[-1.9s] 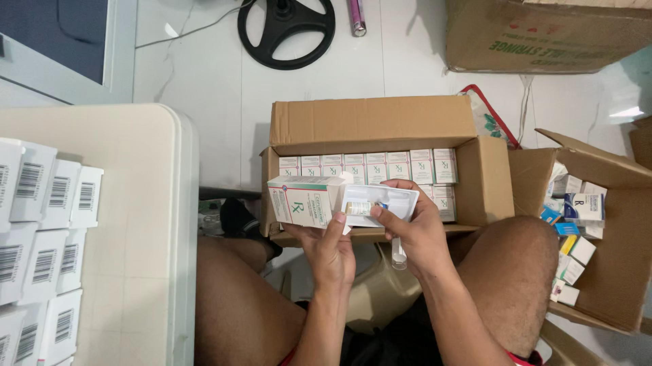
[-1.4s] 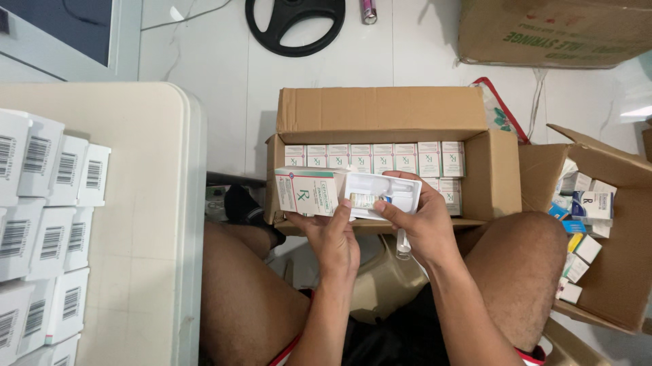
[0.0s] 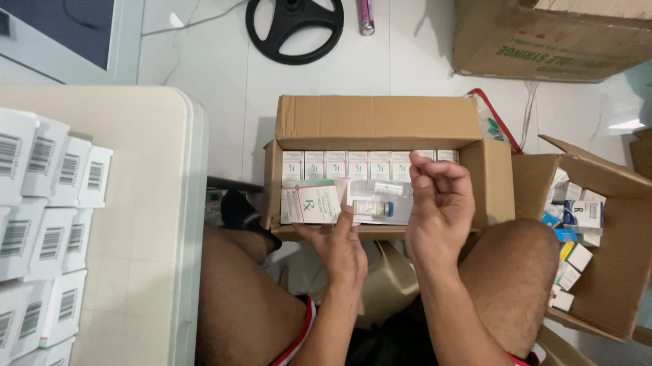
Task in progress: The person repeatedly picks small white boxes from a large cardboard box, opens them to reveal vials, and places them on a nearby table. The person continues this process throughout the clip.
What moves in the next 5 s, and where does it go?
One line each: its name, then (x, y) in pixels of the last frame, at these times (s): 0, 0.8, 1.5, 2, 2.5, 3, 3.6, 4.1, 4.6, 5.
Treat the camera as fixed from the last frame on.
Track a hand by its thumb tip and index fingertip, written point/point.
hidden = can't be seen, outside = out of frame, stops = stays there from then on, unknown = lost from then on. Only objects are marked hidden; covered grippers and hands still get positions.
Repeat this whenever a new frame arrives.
white Rx medicine box: (311, 202) (308, 201) (299, 199) (306, 200) (326, 197) (345, 190) (340, 188) (337, 187) (343, 190) (339, 193)
white plastic tray with vial: (379, 202) (380, 199) (375, 200) (380, 204) (391, 207) (411, 203) (394, 213) (402, 221) (399, 203) (376, 204)
clear glass ampoule: (390, 189) (378, 187) (376, 186) (378, 190) (385, 194) (410, 188) (389, 198) (395, 206) (392, 187) hidden
left hand: (351, 211)/(296, 203) (347, 211)/(291, 202) (339, 213)/(278, 200) (346, 214)/(289, 195) (353, 212)/(308, 190) (331, 205)/(346, 187) (342, 214)/(345, 185) (350, 212)/(331, 182) (353, 211)/(336, 183) (333, 204)/(349, 185)
right hand: (419, 177)/(429, 170) (422, 181)/(423, 159) (411, 194)/(416, 183) (409, 194)/(418, 188) (402, 194)/(406, 184) (418, 202)/(432, 189) (397, 209)/(417, 198) (406, 216)/(422, 200) (401, 196)/(411, 177) (377, 202)/(377, 182)

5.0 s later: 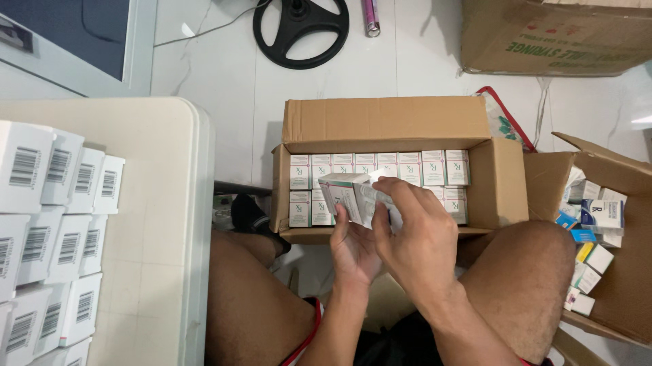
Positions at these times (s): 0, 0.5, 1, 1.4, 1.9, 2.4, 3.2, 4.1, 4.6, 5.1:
white Rx medicine box: (345, 196) (345, 198) (350, 196) (353, 199) (356, 198) (388, 201) (390, 228) (392, 233) (391, 236) (389, 238)
white plastic tray with vial: (380, 206) (378, 213) (368, 210) (363, 208) (357, 197) hidden hidden hidden hidden hidden
left hand: (339, 207)/(356, 188) (330, 207)/(351, 189) (337, 205)/(361, 190) (335, 202)/(356, 192) (340, 206)/(361, 195) (361, 207)/(333, 191) (371, 204)/(375, 201) (383, 202)/(387, 199) (383, 203)/(386, 201) (379, 205)/(383, 204)
right hand: (381, 204)/(380, 184) (377, 209)/(368, 191) (368, 210)/(363, 177) (359, 220)/(385, 189) (354, 227)/(358, 201) (407, 206)/(406, 185) (403, 219)/(400, 207) (409, 206)/(405, 201) (407, 212)/(405, 207) (404, 215)/(401, 209)

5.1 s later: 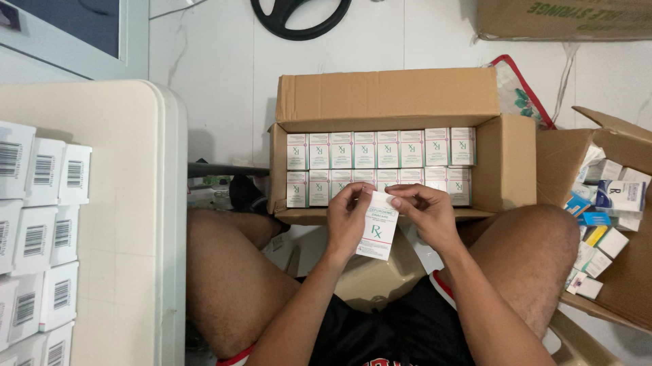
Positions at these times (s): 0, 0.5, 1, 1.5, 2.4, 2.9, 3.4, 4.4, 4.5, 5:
white Rx medicine box: (378, 225) (377, 221) (380, 208) (368, 202) (373, 204) (374, 205) (373, 203) (367, 204) (366, 204) (355, 219)
left hand: (368, 190)/(373, 190) (368, 189)/(377, 190) (382, 201)/(363, 173) (378, 198)/(370, 183) (383, 208)/(373, 176) (387, 211)/(376, 176) (387, 213)/(376, 177) (380, 205)/(367, 181) (376, 201)/(364, 182) (358, 221)/(323, 170)
right hand: (394, 201)/(391, 194) (389, 210)/(388, 190) (396, 201)/(399, 184) (395, 205)/(390, 199) (395, 214)/(395, 205) (397, 215)/(403, 208) (397, 214)/(406, 207) (384, 220)/(393, 211) (383, 216)/(389, 192) (364, 202)/(358, 178)

